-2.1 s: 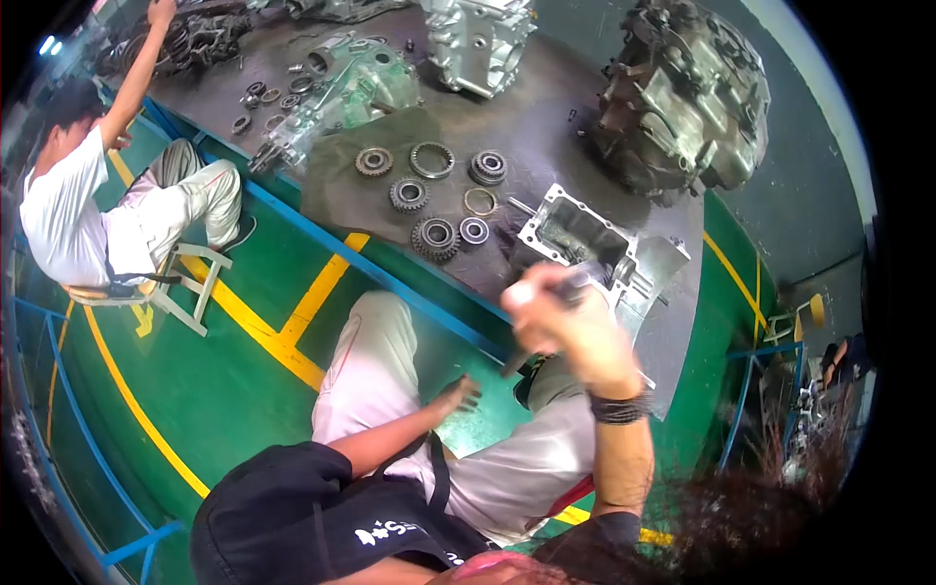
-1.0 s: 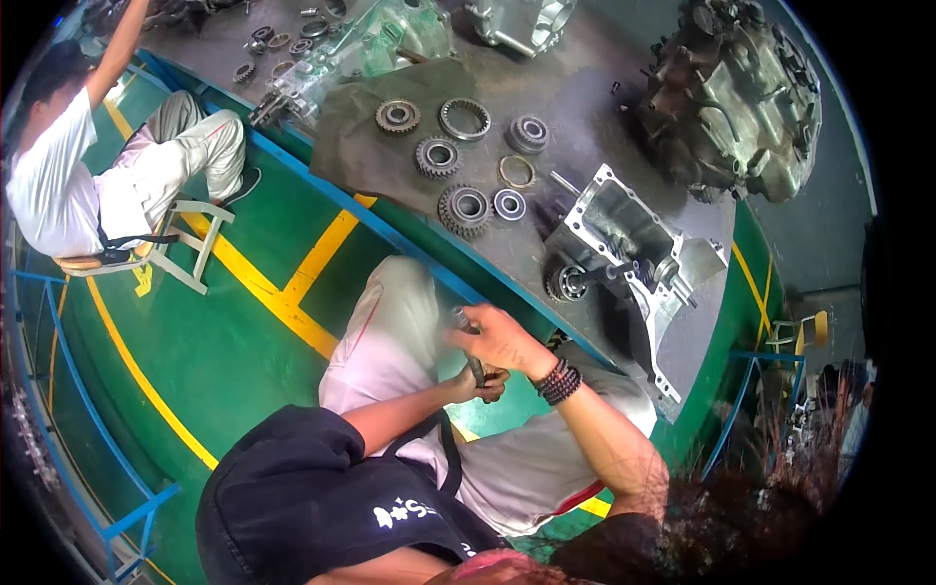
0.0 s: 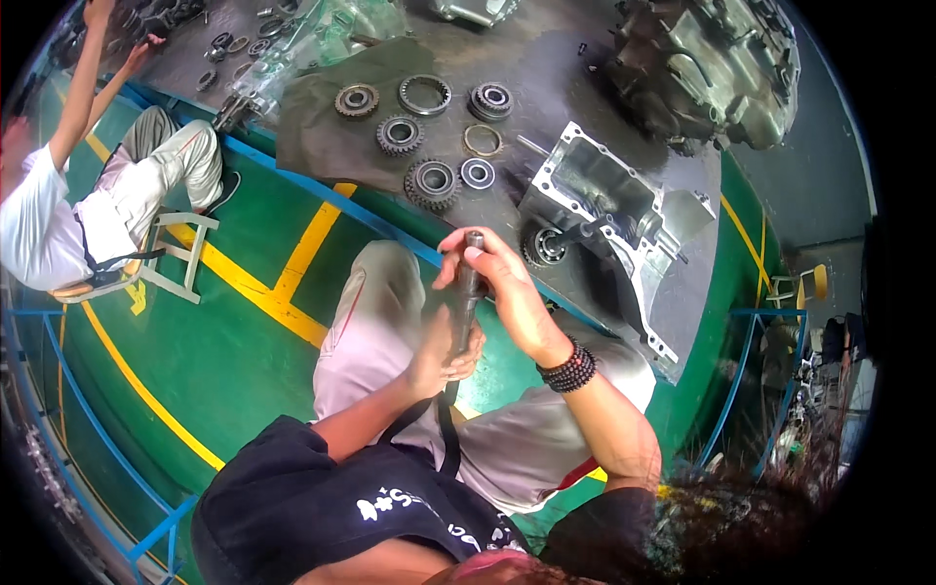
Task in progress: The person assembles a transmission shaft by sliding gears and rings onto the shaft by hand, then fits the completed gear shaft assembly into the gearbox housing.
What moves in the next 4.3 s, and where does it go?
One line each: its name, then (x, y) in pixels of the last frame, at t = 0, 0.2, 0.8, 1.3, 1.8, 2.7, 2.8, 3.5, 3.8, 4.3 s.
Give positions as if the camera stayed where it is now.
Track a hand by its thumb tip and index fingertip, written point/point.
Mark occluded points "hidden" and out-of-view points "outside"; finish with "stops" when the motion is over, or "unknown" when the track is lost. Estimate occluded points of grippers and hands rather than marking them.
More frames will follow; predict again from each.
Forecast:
long splined steel shaft: (464, 307) (476, 330) (498, 373) (463, 356) (370, 330) (365, 270) (364, 270) (339, 284) (353, 293) (355, 295)
splined synchronizer hub: (493, 98) (493, 98) (493, 98) (493, 98) (493, 98) (491, 104) (493, 101) (534, 81) (524, 92) hidden
dark synchronizer sleeve ring: (491, 102) (491, 102) (491, 102) (491, 102) (491, 102) (490, 107) (492, 104) (533, 84) (523, 95) hidden
left hand: (437, 303)/(470, 346) (461, 300)/(481, 356) (510, 306)/(527, 362) (483, 367)/(475, 353) (419, 335)/(382, 337) (397, 260)/(370, 280) (398, 262)/(374, 279) (377, 277)/(347, 292) (390, 287)/(356, 300) (393, 287)/(360, 304)
right hand: (470, 249)/(448, 251) (515, 235)/(468, 222) (551, 256)/(509, 259) (490, 362)/(466, 330) (441, 250)/(435, 211) (466, 109)/(492, 95) (468, 107)/(495, 94) (500, 91)/(524, 73) (504, 113)/(509, 77) (474, 106)/(457, 69)

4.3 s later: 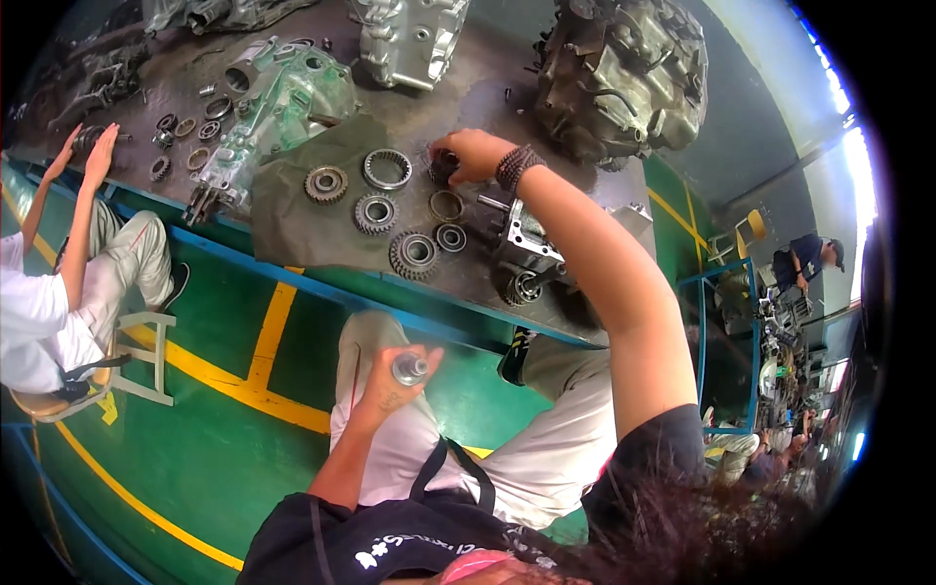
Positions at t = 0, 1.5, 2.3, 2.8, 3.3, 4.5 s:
long splined steel shaft: (408, 369) (398, 364) (411, 350) (398, 343) hidden (441, 408)
toothed steel gear: (445, 167) (449, 181) (411, 353) (397, 347) (399, 353) (437, 406)
left hand: (439, 354)/(414, 375) (427, 351)/(408, 370) (434, 350)/(421, 328) (425, 349)/(413, 326) (407, 350)/(423, 341) (470, 404)/(442, 418)
right hand: (455, 183)/(433, 149) (459, 210)/(428, 174) (433, 365)/(400, 342) (416, 361)/(387, 335) (399, 365)/(418, 327) (483, 171)/(469, 138)

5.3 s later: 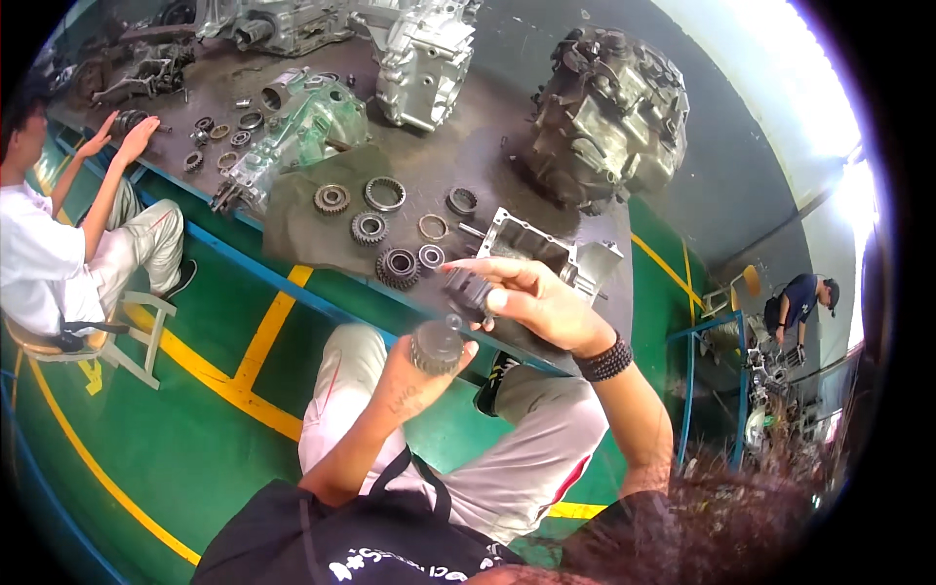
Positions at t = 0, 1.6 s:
long splined steel shaft: (443, 336) (414, 385)
toothed steel gear: (436, 348) (414, 392)
splined synchronizer hub: (469, 290) (412, 384)
left hand: (476, 349)/(461, 344) (462, 383)/(451, 381)
right hand: (484, 310)/(448, 272) (459, 357)/(444, 292)

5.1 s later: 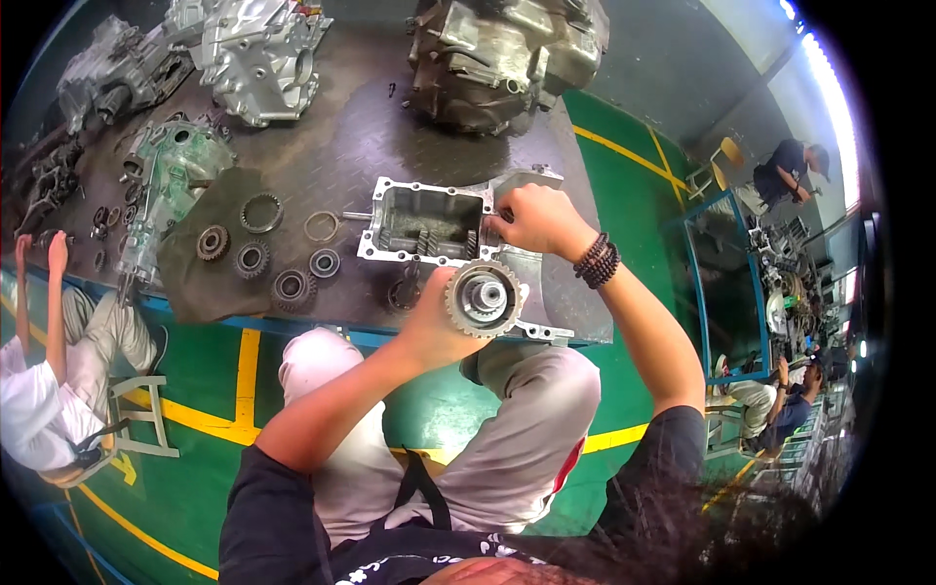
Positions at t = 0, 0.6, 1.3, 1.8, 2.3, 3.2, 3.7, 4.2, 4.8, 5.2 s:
long splined steel shaft: (487, 295) (463, 305) (527, 278) (549, 194) (561, 196) (536, 192) (545, 193) (527, 183) (526, 195) (522, 187)
toothed steel gear: (480, 307) (456, 320) (508, 300) (538, 217) (544, 217) (510, 214) (515, 219) (497, 212) (497, 223) (496, 215)
splined synchronizer hub: (484, 298) (460, 310) (521, 283) (546, 199) (556, 202) (528, 200) (533, 202) (518, 188) (520, 200) (518, 190)
dark synchronizer sleeve ring: (506, 216) (504, 184) (554, 165) (589, 154) (593, 149) (532, 195) (530, 196) (510, 182) (522, 190) (520, 185)
open aluminium gearbox housing: (456, 231) (473, 203) (493, 163) (476, 153) stops
left hand: (520, 300)/(502, 308) (498, 311)/(471, 326) (546, 310)/(538, 294) (575, 228)/(565, 228) (569, 230)/(566, 223) (530, 219)/(531, 213) (528, 230)/(527, 228) (521, 218)/(525, 203) (524, 244)/(510, 185) (521, 238)/(470, 157)
right hand: (492, 224)/(506, 219) (488, 192)/(509, 191) (523, 155)/(541, 159) (601, 125)/(585, 130) (625, 142)/(596, 131) (527, 152)/(510, 158) (544, 162)/(519, 156) (499, 209)/(512, 158) (494, 232)/(536, 168) (494, 216)/(539, 161)

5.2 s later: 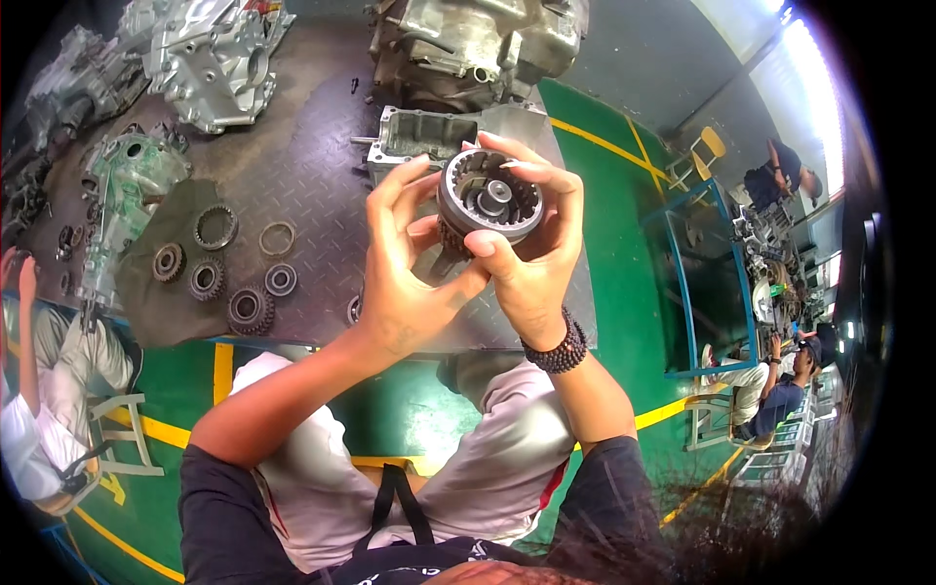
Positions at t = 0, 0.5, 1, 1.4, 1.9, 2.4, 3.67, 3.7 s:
long splined steel shaft: (494, 199) (498, 196) (495, 195) (494, 191) (498, 203) hidden (591, 268) (622, 291)
splined synchronizer hub: (488, 203) (491, 200) (491, 200) (489, 198) (493, 206) hidden (591, 270) (621, 294)
dark synchronizer sleeve ring: (491, 197) (494, 196) (494, 197) (494, 194) (496, 202) (468, 225) (591, 276) (621, 298)
left hand: (494, 266)/(422, 158) (498, 256)/(429, 144) (494, 255)/(419, 141) (491, 255)/(434, 141) (488, 259)/(437, 142) (485, 284)/(429, 130) (590, 285)/(516, 170) (623, 310)/(549, 187)
right hand: (454, 244)/(519, 162) (473, 247)/(522, 164) (473, 247)/(524, 153) (467, 244)/(527, 130) (485, 251)/(526, 129) (474, 231)/(476, 136) (590, 302)/(596, 242) (622, 327)/(636, 271)

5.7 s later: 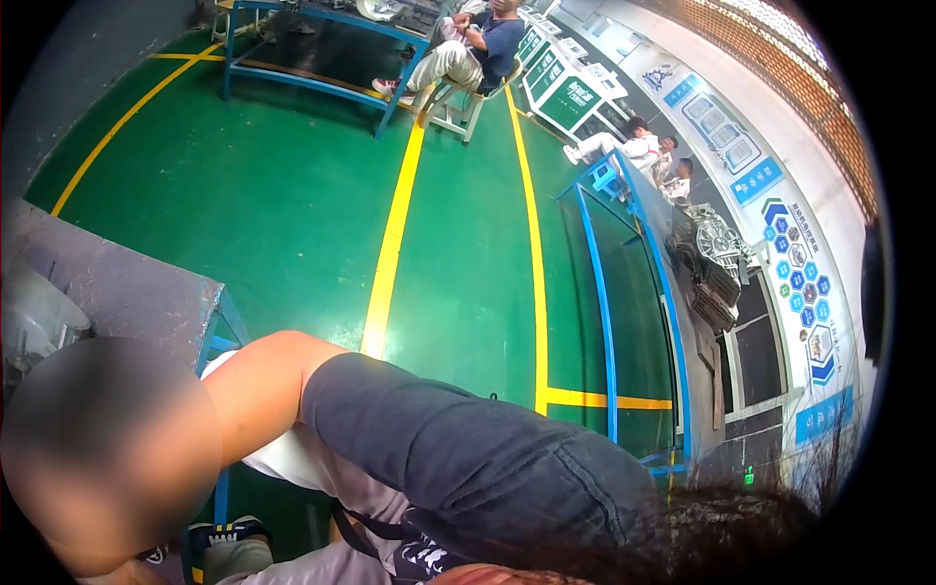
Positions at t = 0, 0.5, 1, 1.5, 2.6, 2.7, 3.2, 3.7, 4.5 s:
short input shaft with bearing: (162, 560) (162, 560) (162, 560) (162, 560) (162, 560) (162, 560) (162, 560) (131, 579) hidden

